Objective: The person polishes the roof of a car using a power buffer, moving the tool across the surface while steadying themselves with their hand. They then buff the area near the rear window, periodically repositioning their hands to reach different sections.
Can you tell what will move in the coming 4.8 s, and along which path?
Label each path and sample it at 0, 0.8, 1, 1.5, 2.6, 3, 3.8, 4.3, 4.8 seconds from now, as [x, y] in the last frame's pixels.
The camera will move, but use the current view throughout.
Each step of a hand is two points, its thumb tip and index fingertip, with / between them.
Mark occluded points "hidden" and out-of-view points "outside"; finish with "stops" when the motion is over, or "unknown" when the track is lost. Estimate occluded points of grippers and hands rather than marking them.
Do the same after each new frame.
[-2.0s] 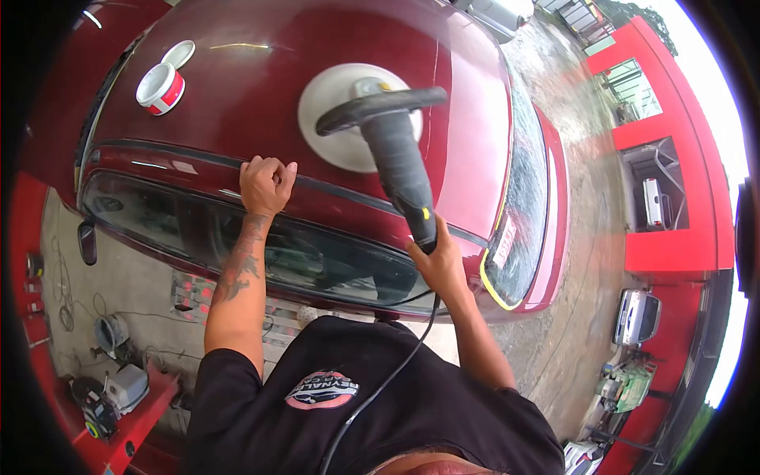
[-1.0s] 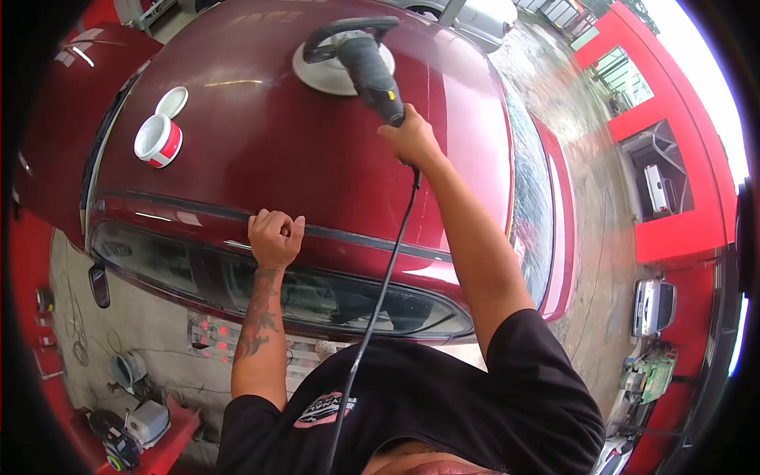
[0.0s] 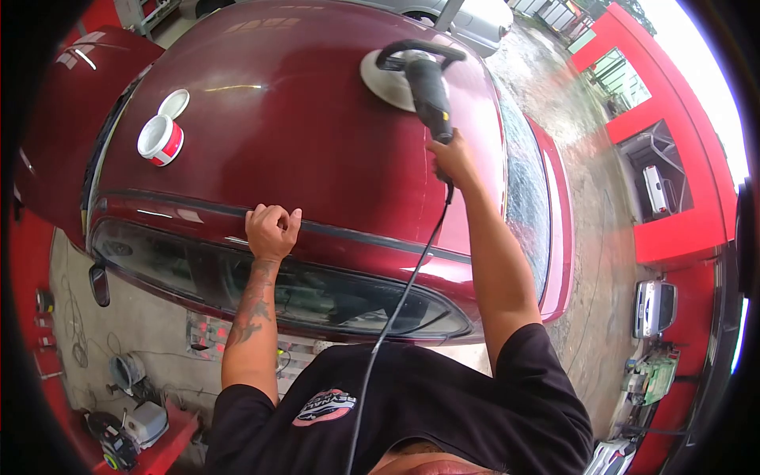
gray power buffer with white pad: [422, 81] [428, 105] [475, 134] [453, 151] [461, 191] [453, 207] [256, 187] [335, 214] [475, 247]
left hand: [299, 209]/[284, 226] [298, 209]/[283, 226] [298, 209]/[283, 227] [303, 212]/[286, 229] [282, 373]/[271, 372] [331, 333]/[325, 328] [260, 199]/[281, 209] [338, 236]/[337, 237] [477, 266]/[462, 264]
right hand: [426, 145]/[442, 140] [441, 180]/[453, 170] [474, 201]/[484, 196] [453, 230]/[464, 221] [456, 277]/[470, 264] [445, 299]/[461, 280] [271, 299]/[297, 262] [311, 326]/[342, 291] [412, 326]/[441, 302]

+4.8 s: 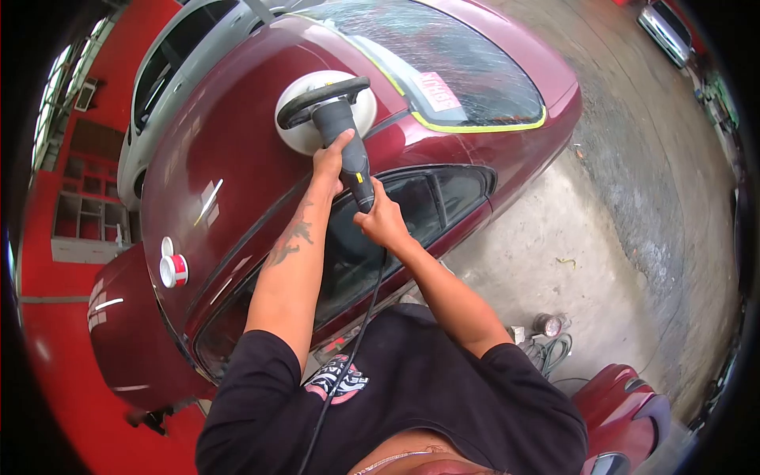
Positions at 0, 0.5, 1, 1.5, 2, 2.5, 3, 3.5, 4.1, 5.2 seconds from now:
gray power buffer with white pad: [334, 122] [358, 108] [281, 172] [331, 133] [356, 122] [268, 185] [266, 172] [330, 110] [345, 101] [335, 60]
left hand: [350, 130]/[351, 139] [373, 122]/[368, 128] [293, 180]/[303, 184] [344, 149]/[345, 154] [368, 141]/[363, 144] [276, 196]/[293, 196] [264, 165]/[286, 167] [337, 109]/[345, 120] [344, 93]/[361, 111] [335, 50]/[350, 68]
right hand: [359, 216]/[372, 179] [374, 203]/[388, 168] [335, 251]/[333, 212] [357, 227]/[369, 189] [364, 220]/[380, 185] [327, 262]/[321, 223] [317, 229]/[320, 187] [363, 192]/[378, 154] [368, 182]/[383, 145] [401, 125]/[421, 111]

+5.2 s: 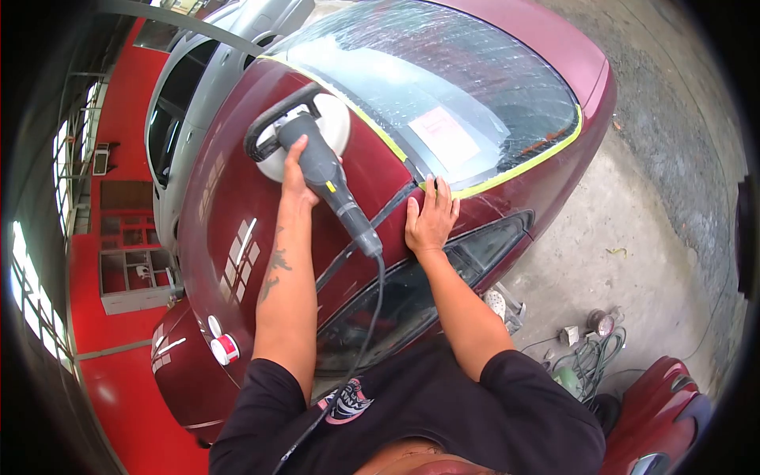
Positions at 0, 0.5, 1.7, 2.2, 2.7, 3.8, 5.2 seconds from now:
gray power buffer with white pad: [306, 145] [273, 107] [307, 141] [338, 185] [334, 233] [312, 306] [322, 245]
left hand: [301, 135]/[328, 145] [267, 93]/[284, 100] [305, 130]/[325, 141] [340, 180]/[361, 193] [334, 229]/[358, 234] [314, 301]/[337, 298] [332, 251]/[352, 245]
right hand: [409, 201]/[429, 178] [410, 204]/[427, 181] [411, 202]/[429, 179] [412, 201]/[430, 177] [396, 277]/[402, 249] [366, 400]/[368, 350] [396, 336]/[394, 289]

